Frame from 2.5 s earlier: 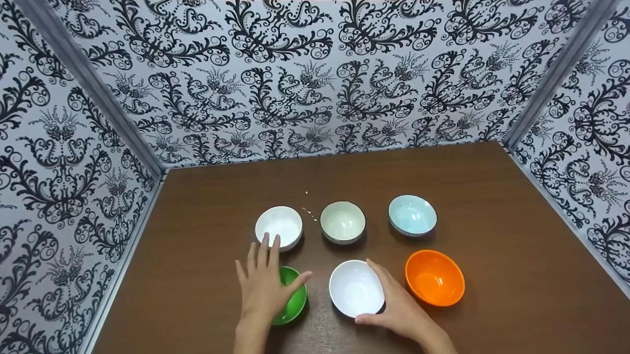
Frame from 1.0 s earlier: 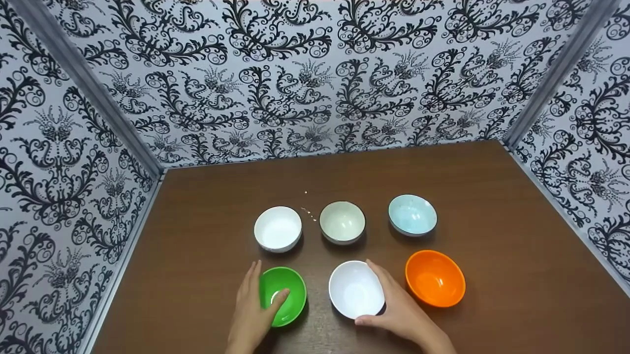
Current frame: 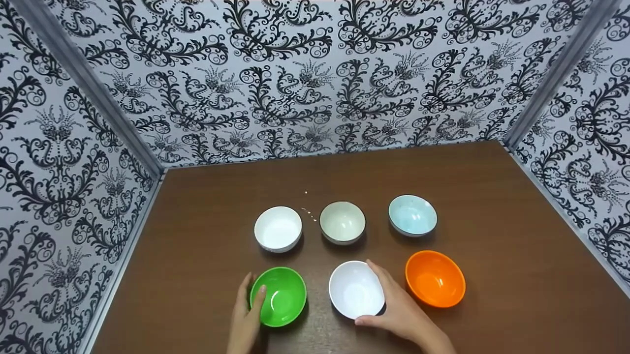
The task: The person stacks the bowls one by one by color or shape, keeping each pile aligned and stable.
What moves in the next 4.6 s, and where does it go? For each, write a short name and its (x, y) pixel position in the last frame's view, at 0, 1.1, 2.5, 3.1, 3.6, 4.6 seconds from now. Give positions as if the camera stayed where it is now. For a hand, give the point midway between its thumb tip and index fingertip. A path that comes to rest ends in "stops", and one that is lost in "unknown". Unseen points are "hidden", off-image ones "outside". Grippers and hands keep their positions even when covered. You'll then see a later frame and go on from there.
green plastic bowl: (279, 296) (278, 297) (283, 293) (295, 287) (316, 286) (339, 288)
left hand: (258, 281) (255, 288) (259, 291) (272, 283) (293, 278) (317, 278)

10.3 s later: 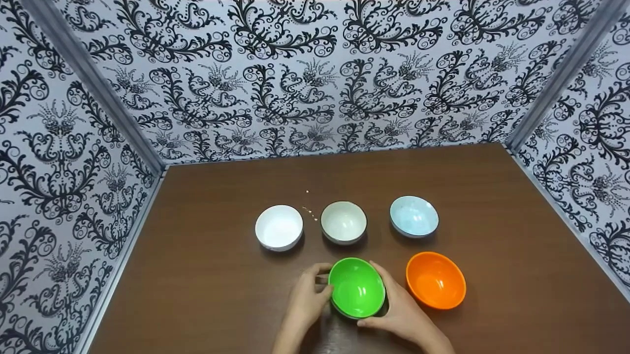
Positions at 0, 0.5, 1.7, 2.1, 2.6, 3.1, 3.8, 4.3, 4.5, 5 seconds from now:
left hand: (334, 279) (334, 280) (335, 282) (335, 282) (335, 281) (329, 275) (300, 251) (282, 242) (273, 239) (264, 242)

